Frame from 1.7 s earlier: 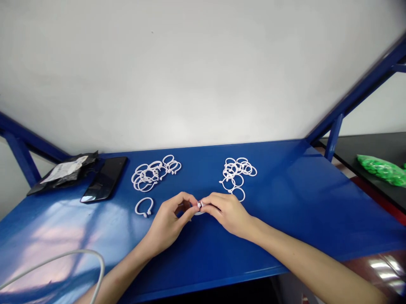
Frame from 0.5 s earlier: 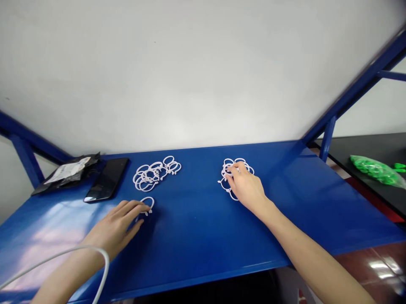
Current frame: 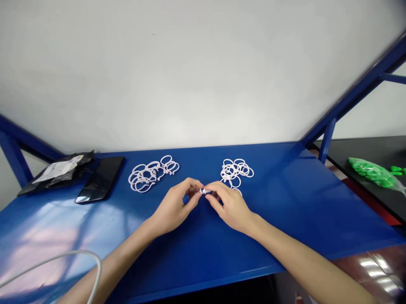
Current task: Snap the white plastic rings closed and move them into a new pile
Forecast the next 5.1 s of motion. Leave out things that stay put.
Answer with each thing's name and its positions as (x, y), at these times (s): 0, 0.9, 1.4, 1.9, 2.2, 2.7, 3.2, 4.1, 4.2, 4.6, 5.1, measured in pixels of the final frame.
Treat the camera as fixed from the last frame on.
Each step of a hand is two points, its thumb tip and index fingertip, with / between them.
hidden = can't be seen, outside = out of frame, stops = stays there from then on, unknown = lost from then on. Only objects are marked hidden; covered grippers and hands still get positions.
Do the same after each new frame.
white plastic snap ring: (203, 192) (204, 202) (206, 201) (232, 173) hidden hidden hidden hidden hidden hidden hidden
white plastic snap ring: hidden hidden hidden hidden (173, 175) (204, 196) (201, 202) (205, 195) (216, 179) hidden hidden
white plastic snap ring: hidden hidden hidden hidden hidden (174, 172) (174, 172) (174, 172) (174, 172) (186, 183) (201, 200)
left hand: (199, 193)/(201, 191) (200, 206)/(204, 207) (201, 204)/(208, 204) (169, 175)/(171, 173) (174, 180)/(174, 180) (199, 203)/(202, 197) (199, 201)/(200, 199) (191, 195)/(197, 193) (176, 182)/(186, 177) (185, 190)/(188, 191) (198, 201)/(199, 201)
right hand: (208, 195)/(203, 191) (208, 203)/(205, 209) (206, 202)/(205, 207) (227, 173)/(229, 171) (213, 189)/(213, 182) (206, 203)/(202, 204) (205, 201)/(203, 202) (205, 198)/(205, 199) (215, 185)/(214, 187) (215, 187)/(213, 180) (205, 200)/(201, 200)

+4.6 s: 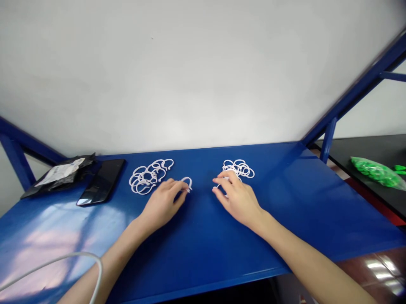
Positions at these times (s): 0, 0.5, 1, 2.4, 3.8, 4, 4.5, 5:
white plastic snap ring: (186, 184) (202, 201) (203, 205) (233, 174) hidden hidden hidden hidden
white plastic snap ring: hidden hidden hidden hidden (201, 202) (201, 205) (204, 209) (225, 175)
left hand: (185, 192)/(188, 192) (199, 203)/(200, 202) (200, 206)/(202, 207) (160, 179)/(160, 174) (198, 197)/(197, 199) (200, 204)/(200, 205) (202, 210)/(203, 214) (164, 182)/(161, 177)
right hand: (215, 188)/(214, 181) (205, 201)/(201, 201) (206, 203)/(201, 205) (230, 173)/(232, 168) (205, 202)/(205, 201) (203, 205)/(201, 208) (207, 208)/(204, 214) (221, 178)/(220, 180)

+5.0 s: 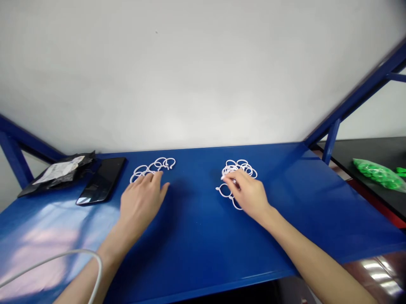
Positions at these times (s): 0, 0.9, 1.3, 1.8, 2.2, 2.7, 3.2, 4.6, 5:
white plastic snap ring: hidden (204, 204) (206, 209) (211, 193) (238, 172) hidden hidden hidden hidden
white plastic snap ring: hidden hidden hidden hidden hidden hidden hidden (194, 200) (201, 206)
left hand: (166, 182)/(163, 176) (199, 206)/(202, 205) (203, 209)/(206, 210) (180, 182)/(183, 179) (159, 175)/(160, 173) (201, 204)/(201, 200) (202, 207)/(204, 209) (187, 206)/(196, 205) (197, 203)/(200, 205)
right hand: (225, 179)/(224, 180) (208, 204)/(206, 205) (209, 208)/(208, 214) (209, 197)/(210, 198) (235, 170)/(238, 166) (208, 202)/(204, 203) (207, 206)/(205, 210) (208, 203)/(205, 197) (206, 205)/(203, 206)

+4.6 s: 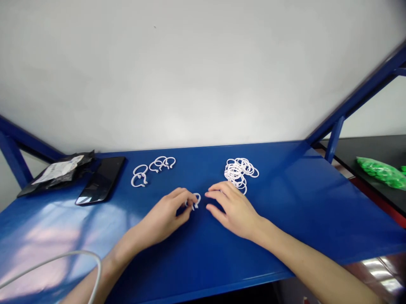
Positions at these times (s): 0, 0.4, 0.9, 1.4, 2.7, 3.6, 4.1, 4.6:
white plastic snap ring: (195, 200) (202, 206) (204, 209) (205, 212) hidden hidden hidden hidden
white plastic snap ring: hidden hidden hidden hidden (186, 188) (206, 210) (210, 193) (232, 174)
white plastic snap ring: (169, 162) (169, 162) (169, 162) (169, 162) (169, 162) (169, 162) (169, 162) (177, 178)
left hand: (188, 206)/(196, 205) (198, 203)/(201, 205) (201, 210)/(202, 213) (202, 213)/(203, 217) (182, 190)/(183, 190) (203, 210)/(206, 214) (186, 188)/(193, 182) (176, 182)/(177, 183)
right hand: (209, 203)/(206, 197) (207, 205)/(204, 206) (206, 209)/(203, 211) (210, 211)/(206, 216) (205, 212)/(202, 195) (207, 210)/(205, 215) (211, 198)/(211, 199) (228, 180)/(227, 174)

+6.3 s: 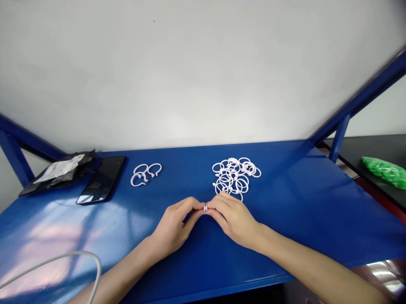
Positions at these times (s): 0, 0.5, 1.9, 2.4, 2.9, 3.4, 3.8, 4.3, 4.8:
white plastic snap ring: (154, 170) (154, 170) (201, 208) (206, 211) (205, 209) (206, 211) (206, 213) (241, 179) hidden
left hand: (202, 209)/(204, 212) (201, 211)/(207, 209) (203, 213)/(203, 204) (201, 206)/(201, 207) (200, 207)/(203, 206) (201, 211)/(205, 211) (204, 215)/(207, 216) (150, 179)/(152, 176) (181, 195)/(189, 196)
right hand: (208, 209)/(205, 213) (208, 210)/(206, 210) (209, 213)/(205, 214) (208, 203)/(207, 202) (209, 206)/(205, 207) (208, 210)/(205, 213) (207, 213)/(206, 216) (237, 173)/(243, 178) (217, 198)/(213, 193)

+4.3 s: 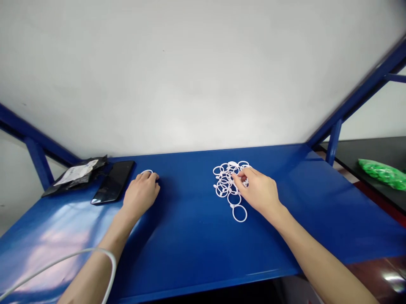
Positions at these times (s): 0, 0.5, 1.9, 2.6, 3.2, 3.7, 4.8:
white plastic snap ring: hidden hidden (204, 205) (205, 213) (223, 177) (208, 178) (208, 178)
white plastic snap ring: (147, 174) (147, 174) (147, 174) (147, 174) (158, 180) (206, 200) (204, 202)
left hand: (156, 181)/(157, 179) (185, 194)/(191, 196) (203, 205)/(205, 206) (199, 210)/(204, 219) (162, 181)/(160, 183) (201, 204)/(205, 206) (203, 210)/(207, 209)
right hand: (235, 174)/(241, 180) (217, 197)/(214, 193) (210, 204)/(206, 204) (207, 214)/(205, 217) (226, 179)/(222, 176) (209, 205)/(205, 199) (208, 209)/(207, 210)

